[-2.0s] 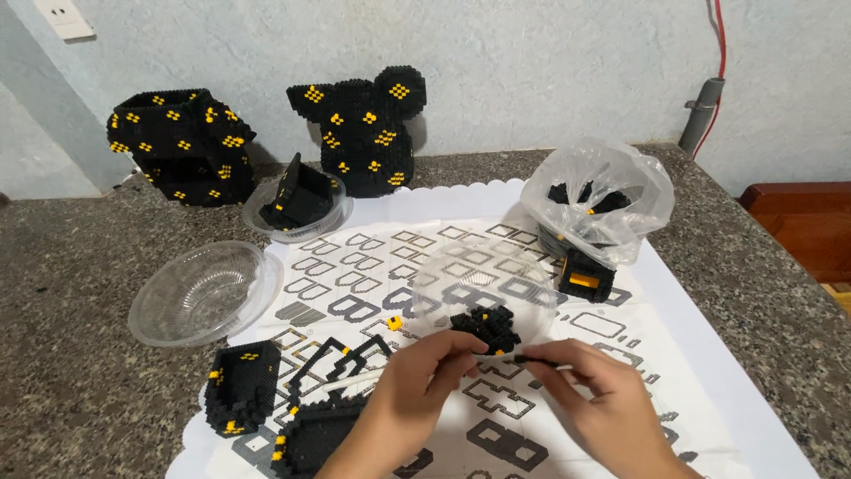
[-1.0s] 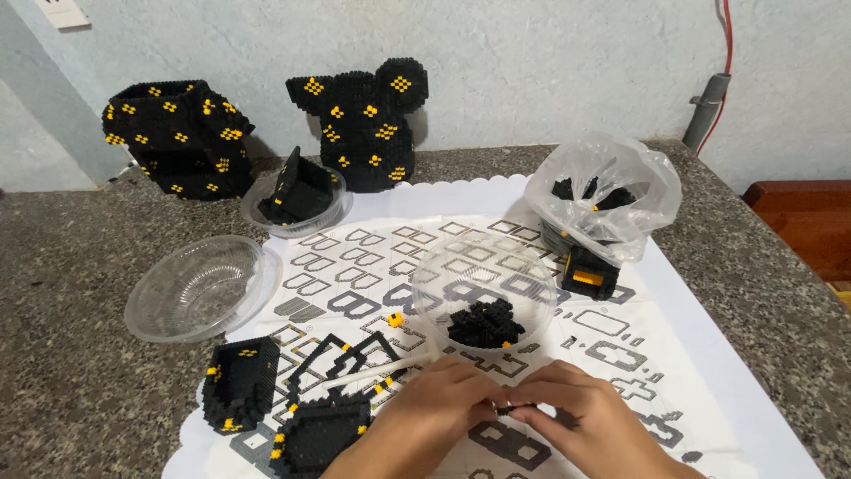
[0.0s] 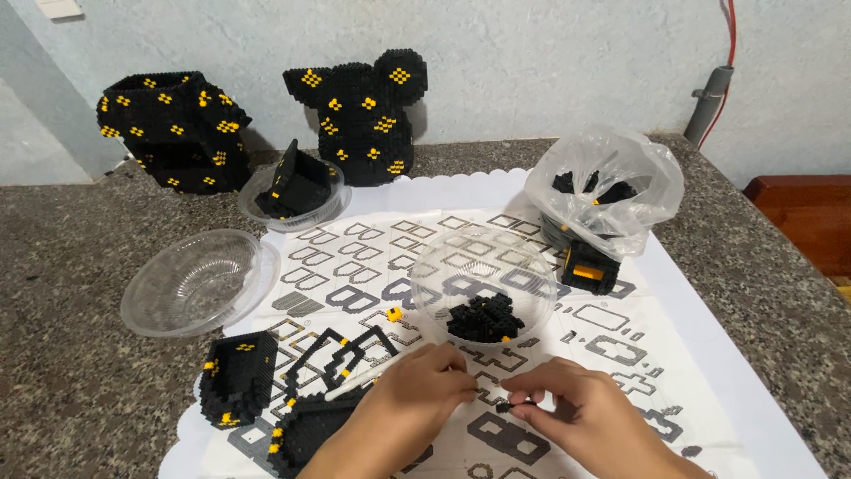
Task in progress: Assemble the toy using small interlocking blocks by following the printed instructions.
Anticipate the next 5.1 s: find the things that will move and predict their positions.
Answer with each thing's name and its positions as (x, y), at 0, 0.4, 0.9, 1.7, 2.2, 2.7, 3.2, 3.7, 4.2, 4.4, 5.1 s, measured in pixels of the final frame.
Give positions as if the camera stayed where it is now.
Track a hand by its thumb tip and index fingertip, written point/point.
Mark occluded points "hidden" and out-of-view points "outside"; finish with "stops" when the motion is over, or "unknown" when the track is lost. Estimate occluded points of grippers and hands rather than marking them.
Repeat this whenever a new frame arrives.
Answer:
left hand: (456, 398)/(467, 396) (482, 413)/(486, 409) (486, 413)/(489, 406) (486, 411)/(485, 410) (485, 411)/(482, 412) (486, 414)/(483, 411) (485, 411)/(482, 411) (483, 414)/(481, 412) (484, 412)/(479, 412) (483, 412)/(480, 413) (436, 378)/(430, 367)

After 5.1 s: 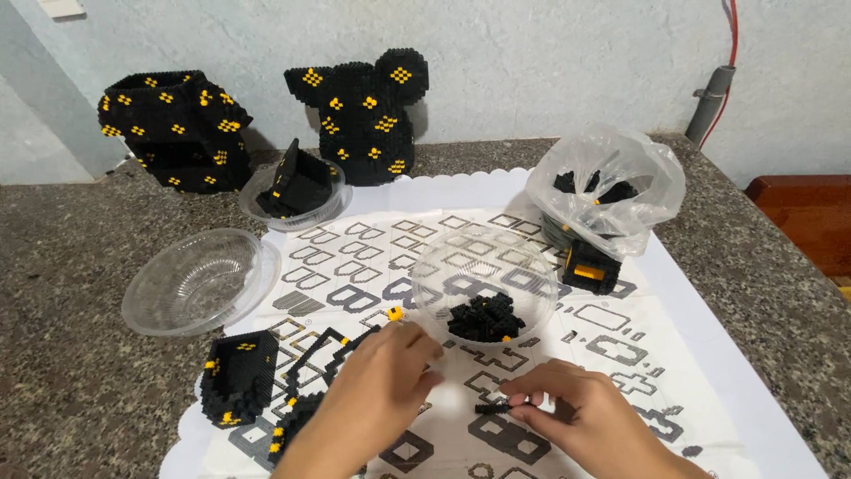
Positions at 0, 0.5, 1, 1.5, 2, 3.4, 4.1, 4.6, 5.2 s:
small white plastic hammer: (428, 326) (419, 342) (485, 392) (498, 400) (493, 398) (491, 398) (493, 406) (505, 405) (479, 396)
left hand: (437, 378)/(431, 367) (415, 361)/(398, 361) (472, 394)/(485, 397) (485, 405)/(495, 406) (478, 403)/(487, 399) (474, 406)/(484, 397) (478, 413)/(488, 402) (488, 412)/(501, 405) (464, 400)/(474, 397)
right hand: (515, 408)/(499, 393) (514, 408)/(498, 393) (512, 409)/(503, 396) (520, 408)/(505, 393) (513, 411)/(506, 391) (522, 411)/(505, 381) stops

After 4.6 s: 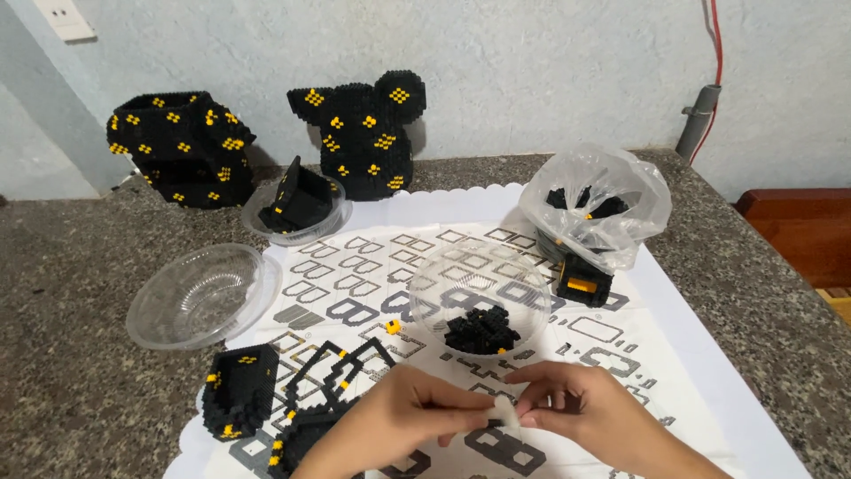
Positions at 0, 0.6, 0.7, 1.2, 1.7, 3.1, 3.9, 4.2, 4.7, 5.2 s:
black block strip: (496, 423) (492, 421) (495, 419) (510, 418) (500, 420) (489, 423) (483, 426) (476, 427) (483, 425) (479, 411)
small white plastic hammer: (500, 410) (474, 401) (473, 412) (491, 422) (492, 408) (465, 390) (464, 411) (467, 414) (427, 380) (404, 354)
left hand: (483, 417)/(496, 410) (460, 405)/(470, 403) (464, 415)/(475, 411) (479, 424)/(487, 421) (481, 415)/(489, 404) (460, 389)/(468, 398) (456, 415)/(452, 422) (465, 412)/(452, 429) (423, 382)/(420, 382) (394, 358)/(393, 359)
right hand: (517, 417)/(504, 383) (519, 415)/(504, 383) (519, 415)/(504, 383) (517, 413)/(505, 382) (519, 414)/(505, 384) (505, 428)/(500, 409) (506, 429)/(498, 417) (508, 430)/(496, 416) (501, 428)/(492, 415) (493, 418)/(480, 402)

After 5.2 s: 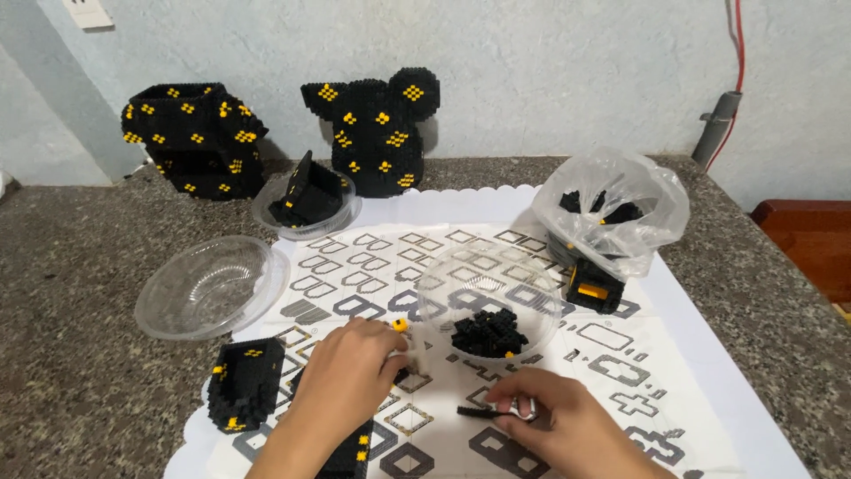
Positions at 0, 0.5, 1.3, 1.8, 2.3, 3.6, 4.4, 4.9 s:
small white plastic hammer: (414, 353) (352, 370) stops
clear plastic bowl of black blocks: (488, 302) (486, 307) (474, 316) (472, 319) (472, 318) (473, 319) (491, 300) (491, 300)
left hand: (401, 356)/(400, 357) (457, 384)/(473, 363) (478, 413)/(467, 385) (471, 405)/(478, 369) (462, 380)/(467, 369) (482, 392)/(482, 379) (447, 364)/(463, 341) (455, 366)/(462, 356)
right hand: (500, 421)/(487, 404) (492, 395)/(489, 397) (514, 362)/(512, 396) (512, 361)/(516, 401) (511, 363)/(515, 400) (513, 359)/(513, 398) (538, 337)/(525, 389) (490, 412)/(482, 397)

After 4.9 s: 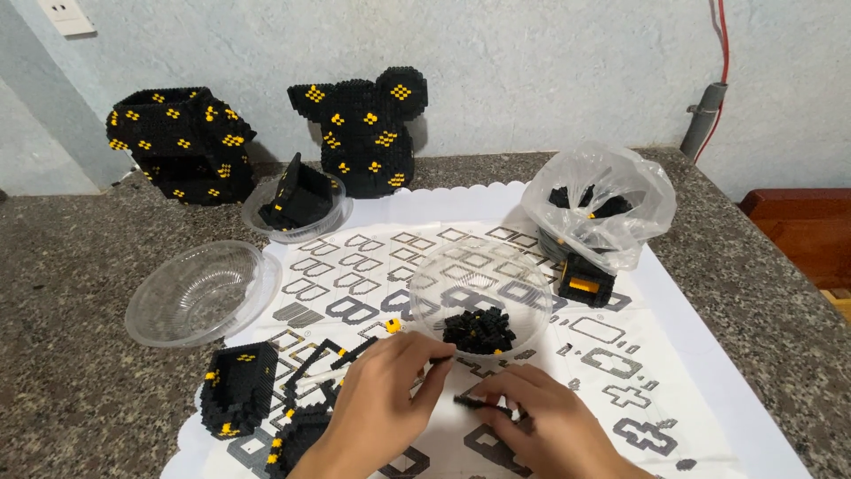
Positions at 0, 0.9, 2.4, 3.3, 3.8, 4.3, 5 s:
black block strip: (481, 404) (490, 383) (499, 401) (497, 405) (498, 406) (495, 406) (490, 407)
small black block: (437, 359) hidden (471, 389) (457, 384) (471, 388) (465, 381) (472, 383)
left hand: (444, 365)/(451, 355) (461, 380)/(475, 367) (468, 386)/(477, 383) (471, 392)/(477, 389) (472, 397)/(485, 395) (468, 388)/(473, 379) (474, 390)/(479, 379)
right hand: (482, 410)/(474, 395) (485, 398)/(479, 369) (485, 399)/(481, 380) (484, 398)/(477, 378) (487, 401)/(479, 381) (486, 404)/(478, 378) (484, 406)/(485, 388)

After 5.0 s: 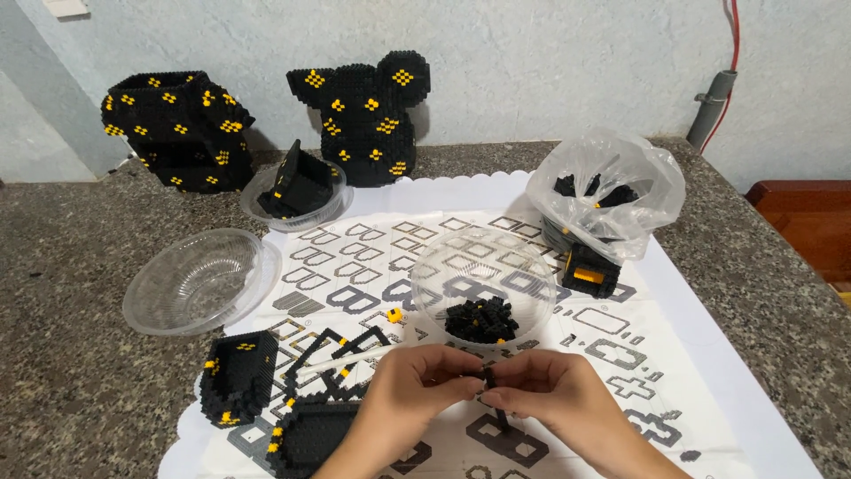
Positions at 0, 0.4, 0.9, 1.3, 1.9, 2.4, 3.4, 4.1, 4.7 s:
small white plastic hammer: (354, 358) (354, 358) (354, 358) (354, 358) (354, 358) (354, 358) (478, 392) (492, 389) (480, 387)
left hand: (479, 382)/(484, 371) (479, 381)/(484, 370) (479, 382)/(486, 371) (478, 381)/(486, 371) (478, 384)/(485, 374) (478, 387)/(482, 367) (472, 394)/(474, 403) (486, 393)/(500, 392) (481, 387)/(475, 410)

